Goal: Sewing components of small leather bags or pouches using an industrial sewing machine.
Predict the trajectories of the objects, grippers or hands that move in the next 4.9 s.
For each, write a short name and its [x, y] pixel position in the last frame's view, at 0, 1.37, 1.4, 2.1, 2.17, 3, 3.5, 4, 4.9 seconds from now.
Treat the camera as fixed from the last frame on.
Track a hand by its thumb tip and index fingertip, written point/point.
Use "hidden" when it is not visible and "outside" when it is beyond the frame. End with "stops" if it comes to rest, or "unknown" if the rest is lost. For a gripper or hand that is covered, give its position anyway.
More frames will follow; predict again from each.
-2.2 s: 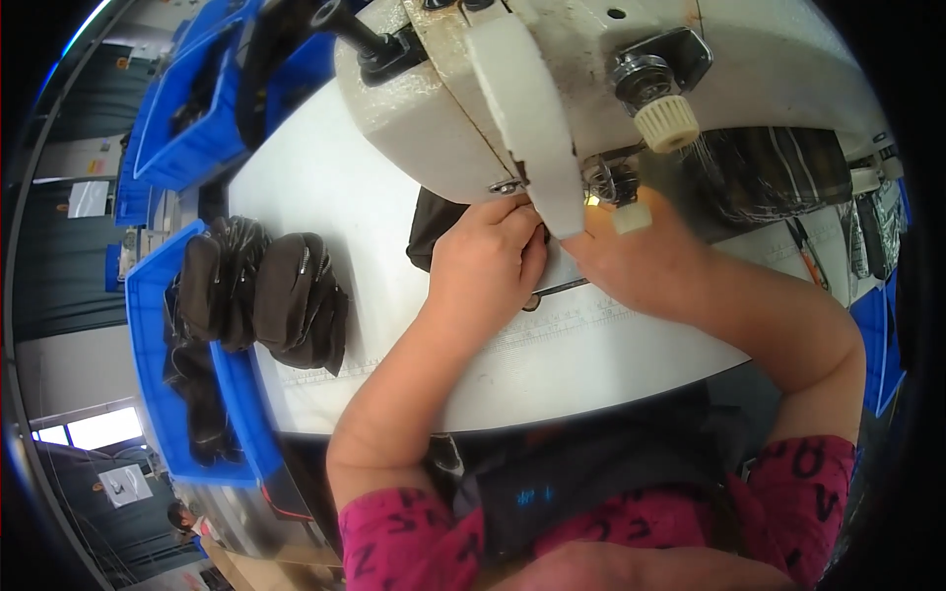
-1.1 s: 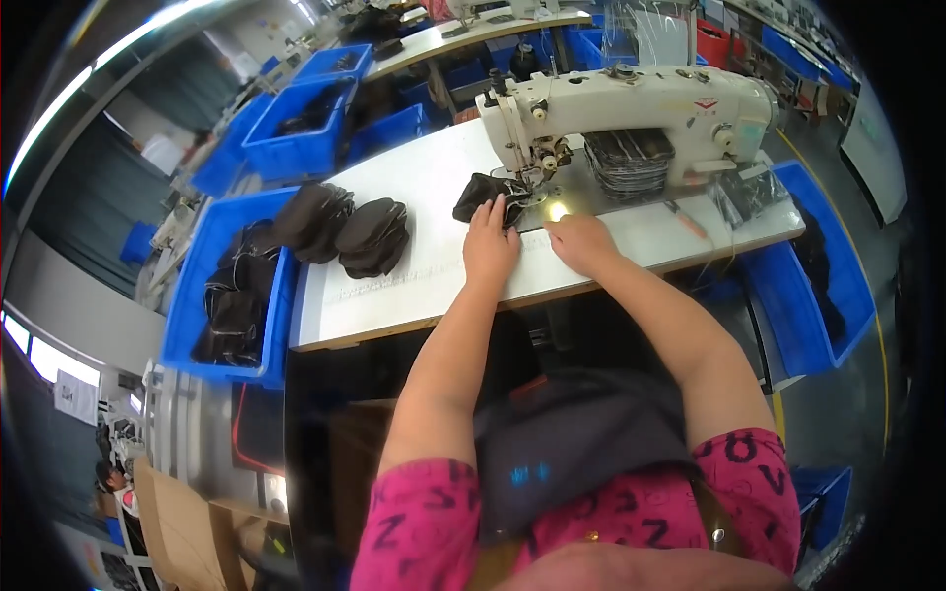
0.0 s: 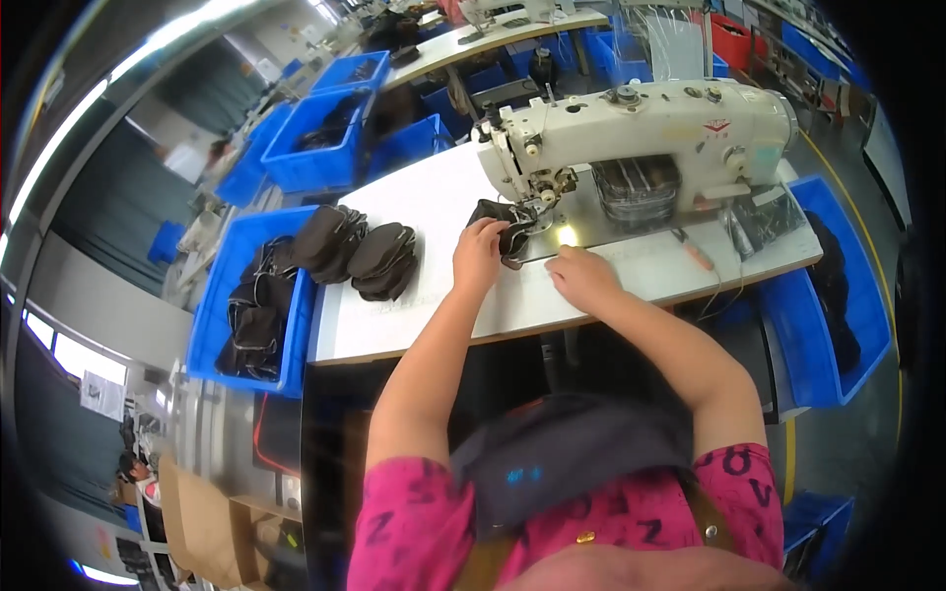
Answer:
dark zippered pouch with plaid panel: [500, 228] [515, 257] [515, 257] [496, 235] [496, 236] [504, 257] [501, 244] stops
left hand: [498, 239]/[504, 221] [512, 253]/[529, 236] [508, 251]/[527, 235] [511, 251]/[515, 242] [512, 255]/[512, 243] [517, 233]/[516, 245] [526, 267]/[527, 246] [510, 258]/[524, 240] [520, 247]/[530, 231]
right hand: [556, 278]/[550, 270] [554, 254]/[541, 253] [554, 252]/[542, 253] [547, 256]/[547, 251] [547, 257]/[543, 248] [553, 248]/[547, 242] [549, 261]/[545, 253] [549, 267]/[548, 263] [553, 271]/[548, 263]

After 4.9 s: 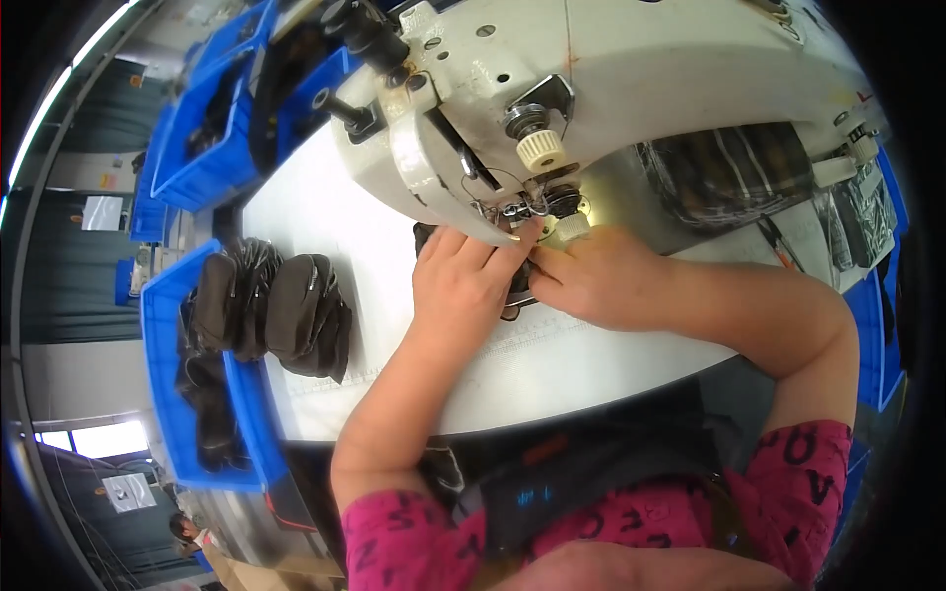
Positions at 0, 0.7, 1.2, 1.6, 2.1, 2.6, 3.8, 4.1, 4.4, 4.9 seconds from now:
dark zippered pouch with plaid panel: [476, 266] [487, 264] [487, 265] [473, 267] [467, 269] [468, 270] [463, 259] stops
left hand: [508, 261]/[523, 235] [495, 262]/[512, 244] [516, 256]/[512, 252] [526, 274]/[533, 257] [529, 287]/[537, 269] [528, 290]/[536, 275] [526, 264]/[532, 252] [522, 255]/[527, 240] stops
right hand: [568, 288]/[559, 276] [560, 292]/[546, 277] [565, 294]/[551, 277] [571, 299]/[562, 285] [579, 310]/[570, 297] [581, 309]/[573, 297] [576, 288]/[574, 282] [573, 282]/[565, 273] [571, 282]/[550, 264] [571, 284]/[545, 265]

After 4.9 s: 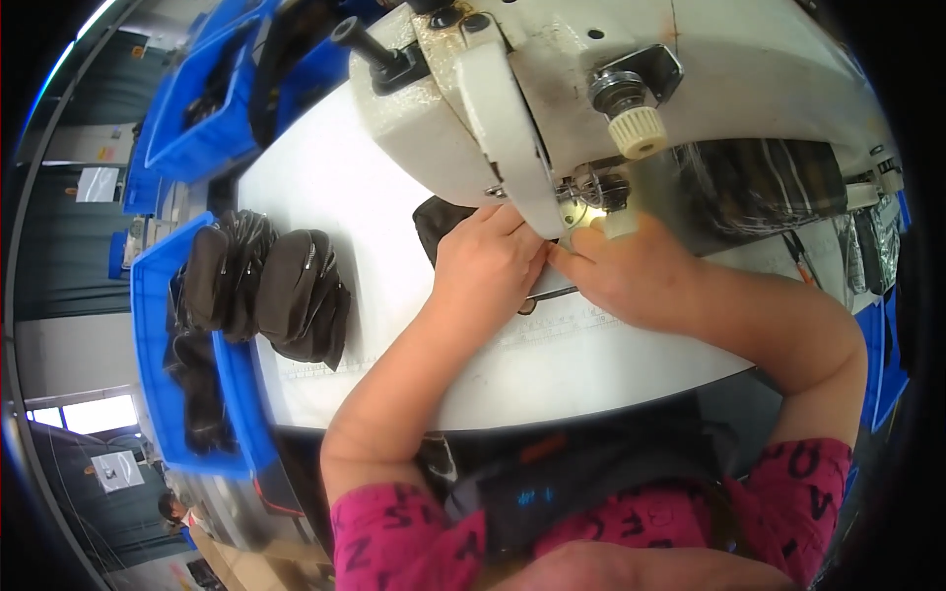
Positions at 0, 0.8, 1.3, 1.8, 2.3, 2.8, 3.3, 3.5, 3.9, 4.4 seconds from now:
dark zippered pouch with plaid panel: [471, 238] [481, 254] [469, 246] [473, 246] [474, 250] [495, 269] [501, 270] [504, 268] [512, 275] [526, 272]
left hand: [536, 243]/[542, 226] [528, 230]/[529, 222] [532, 235]/[529, 206] [529, 239]/[534, 224] [533, 246]/[539, 226] [532, 241]/[539, 224] [538, 236]/[539, 223] [536, 235]/[534, 219] [531, 224]/[536, 217] [526, 253]/[546, 231]
right hand: [589, 279]/[564, 257] [582, 253]/[571, 239] [580, 259]/[562, 242] [586, 262]/[587, 259] [589, 263]/[589, 262] [595, 253]/[600, 257] [591, 248]/[598, 251] [592, 249]/[598, 252] [582, 255]/[566, 242] [597, 298]/[598, 290]

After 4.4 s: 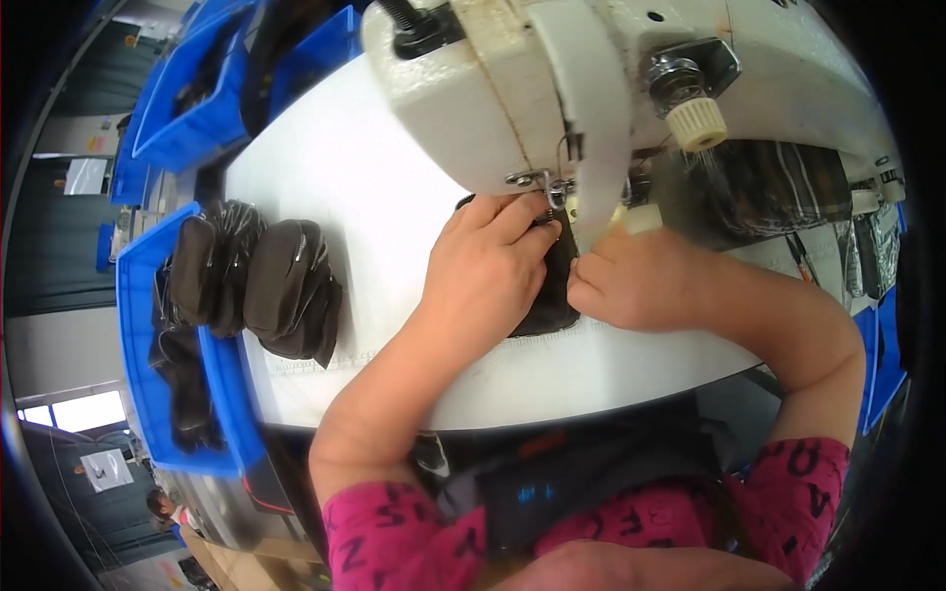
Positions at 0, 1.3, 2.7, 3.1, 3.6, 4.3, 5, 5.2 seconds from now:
dark zippered pouch with plaid panel: [529, 266] [521, 230] [374, 434] hidden hidden hidden hidden hidden
left hand: [529, 247]/[551, 224] [520, 201]/[520, 189] [393, 438]/[390, 427] [361, 426]/[355, 421] [436, 201]/[439, 187] [433, 207]/[441, 195] stops
right hand: [601, 294]/[603, 286] [601, 231]/[576, 212] unknown

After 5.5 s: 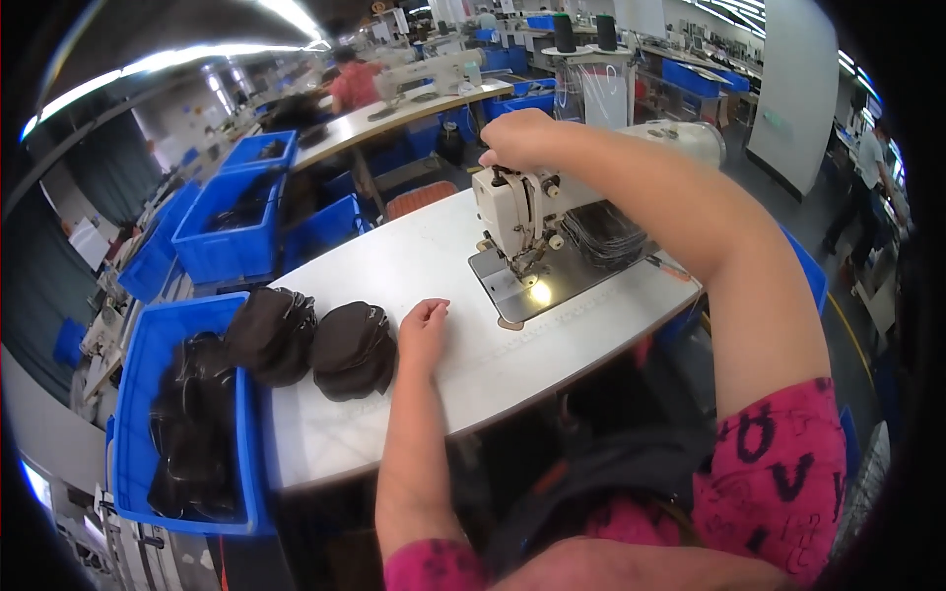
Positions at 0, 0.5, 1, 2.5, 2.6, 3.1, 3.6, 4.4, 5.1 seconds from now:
dark brown zippered pouch piece: [350, 337] [350, 337] [350, 337] [479, 402] [489, 408] [525, 458] [524, 466] [513, 446] [509, 435]
plaid fabric panel: [603, 226] [604, 219] [613, 219] [501, 341] stops
left hand: [441, 306]/[446, 304] [436, 315]/[438, 313] [424, 318]/[428, 318] [518, 439]/[513, 433] [487, 434]/[465, 420] [500, 437]/[508, 444] [531, 443]/[527, 451] [481, 443]/[487, 434] [507, 424]/[507, 424]
right hand: [485, 163]/[505, 156] [601, 228]/[613, 227] [615, 231]/[613, 226] [502, 392]/[483, 388] [506, 404]/[487, 399] [533, 426]/[544, 431] [535, 437]/[553, 435] [550, 391]/[539, 424] [548, 426]/[557, 419]

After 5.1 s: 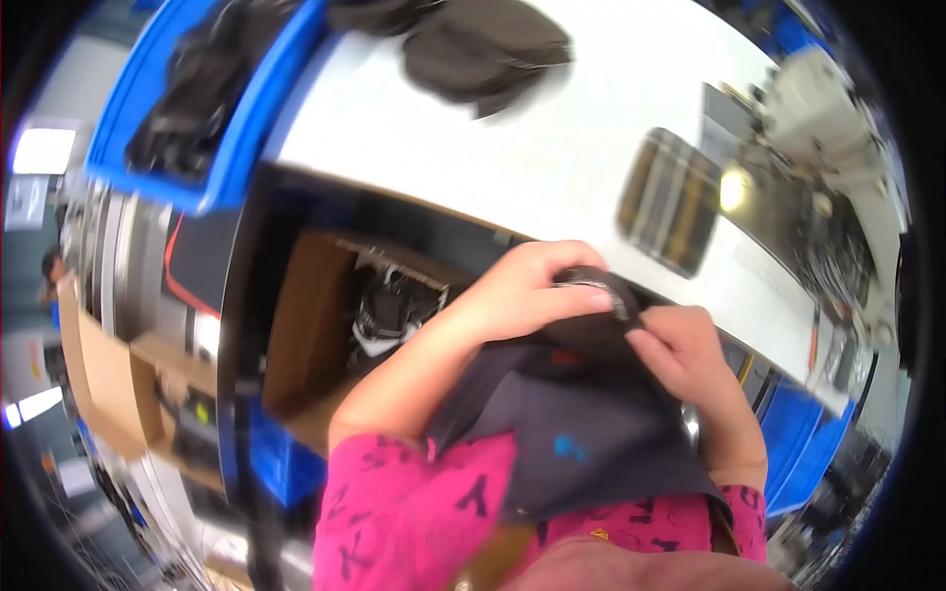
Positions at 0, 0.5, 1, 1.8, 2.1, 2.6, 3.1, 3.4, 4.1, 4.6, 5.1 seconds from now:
dark brown zippered pouch piece: [599, 318] [661, 235] [665, 208] [662, 220] [672, 221] [676, 222] [672, 222] [672, 222] [679, 171] [696, 157] [689, 149]
plaid fabric panel: [670, 201] [670, 201] [648, 231] hidden hidden hidden hidden hidden [669, 183] hidden hidden
left hand: [604, 296]/[599, 289] [685, 180]/[673, 179] [695, 169]/[685, 160] [677, 181]/[675, 168] [693, 182]/[693, 170] [694, 181]/[694, 168] [692, 184]/[692, 166] [694, 181]/[694, 164] [709, 128]/[720, 115] [700, 216]/[730, 185] [693, 203]/[725, 186]
right hand: [631, 339]/[641, 341] [692, 306]/[690, 279] [696, 253]/[693, 221] [689, 295]/[698, 255] [692, 297]/[701, 258] [693, 300]/[704, 256] [693, 297]/[703, 255] [696, 292]/[703, 255] [719, 238]/[720, 232] [718, 221]/[727, 213] [710, 234]/[718, 227]

